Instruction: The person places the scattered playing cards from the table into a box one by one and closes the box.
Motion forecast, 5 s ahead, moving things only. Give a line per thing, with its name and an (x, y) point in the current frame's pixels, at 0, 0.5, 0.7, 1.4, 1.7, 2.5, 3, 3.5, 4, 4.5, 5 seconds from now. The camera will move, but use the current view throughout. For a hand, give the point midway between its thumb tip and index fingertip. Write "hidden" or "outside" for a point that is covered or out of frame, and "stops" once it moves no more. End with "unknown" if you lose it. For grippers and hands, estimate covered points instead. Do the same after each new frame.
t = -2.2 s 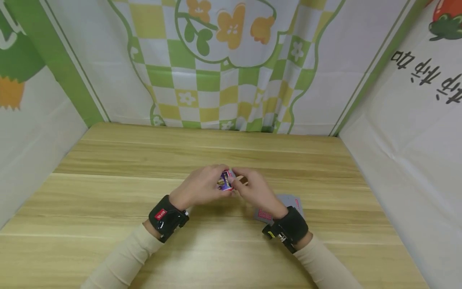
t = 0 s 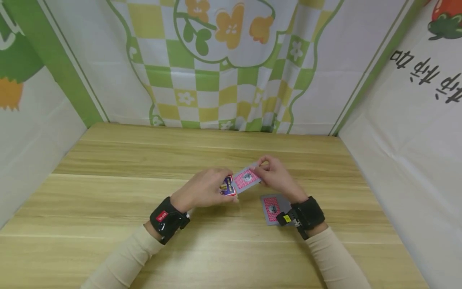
pink-backed playing card: (247, 178) (231, 181) hidden hidden hidden hidden hidden hidden hidden hidden hidden
pink-backed playing card: (272, 210) (272, 210) (272, 210) (272, 208) (272, 202) (257, 180) (247, 179) (239, 178) (233, 177) hidden hidden
right hand: (247, 167) (225, 178) (225, 178) (260, 201) (261, 194) (251, 175) (242, 172) (235, 172) (226, 177) (238, 182) (263, 199)

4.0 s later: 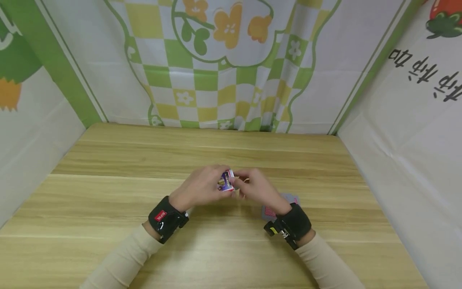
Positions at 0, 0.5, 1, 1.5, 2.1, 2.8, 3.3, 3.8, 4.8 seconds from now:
pink-backed playing card: (269, 210) (269, 210) (272, 204) (274, 199) (249, 180) (242, 177) (236, 176) hidden hidden
pink-backed playing card: hidden hidden hidden (273, 210) (273, 210) (273, 210) (273, 210) (273, 210) (269, 194)
right hand: (225, 177) (237, 182) (263, 199) (264, 190) (242, 176) (231, 175) (234, 170) unknown

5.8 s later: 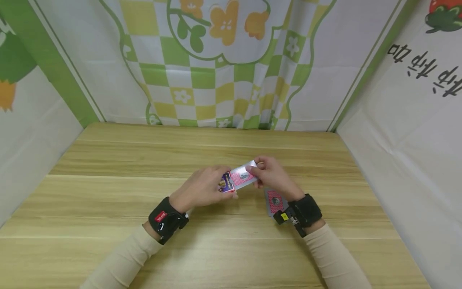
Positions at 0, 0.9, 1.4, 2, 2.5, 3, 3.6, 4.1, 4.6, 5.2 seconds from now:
pink-backed playing card: (275, 201) (275, 201) (275, 201) (275, 199) (281, 195) (258, 179) (250, 180) (242, 180) (240, 186) hidden
right hand: (241, 168) (236, 168) (239, 178) (268, 195) (275, 189) (250, 172) (241, 175) (244, 172) (234, 183) (269, 193)

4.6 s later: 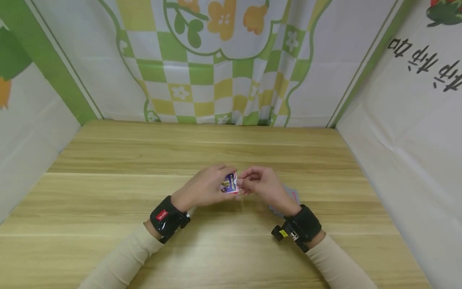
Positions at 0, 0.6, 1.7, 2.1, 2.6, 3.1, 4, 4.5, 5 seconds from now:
pink-backed playing card: (277, 198) (277, 196) (256, 179) (248, 176) (242, 178) hidden hidden hidden hidden
pink-backed playing card: hidden hidden (280, 206) (280, 206) (280, 206) (280, 206) (280, 205) (281, 205) (260, 185)
right hand: (233, 180) (268, 190) (256, 173) (248, 173) (245, 172) (236, 183) (272, 199) (273, 195) (258, 180)

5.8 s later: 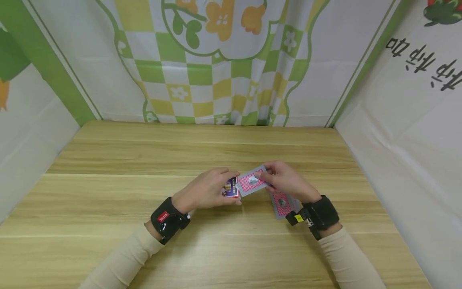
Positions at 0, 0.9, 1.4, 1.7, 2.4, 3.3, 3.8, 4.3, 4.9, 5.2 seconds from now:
pink-backed playing card: (252, 181) (245, 183) (241, 183) hidden hidden hidden hidden hidden hidden hidden
pink-backed playing card: (282, 204) (282, 204) (282, 204) (282, 204) (282, 202) (279, 196) (259, 181) (250, 180) (247, 181) (244, 178)
right hand: (251, 177) (237, 181) (237, 183) (237, 185) (269, 196) (265, 186) (253, 171) (248, 170) (243, 175) (245, 170)

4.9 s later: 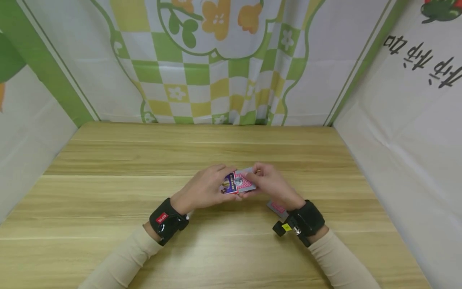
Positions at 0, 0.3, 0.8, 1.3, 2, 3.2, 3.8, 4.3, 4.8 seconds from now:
pink-backed playing card: (276, 207) (276, 207) (276, 207) (276, 207) (279, 204) (246, 181) (240, 183) hidden hidden
right hand: (241, 175) (243, 170) (235, 180) (254, 181) (273, 190) (243, 173) (238, 177) (239, 177) (268, 188)

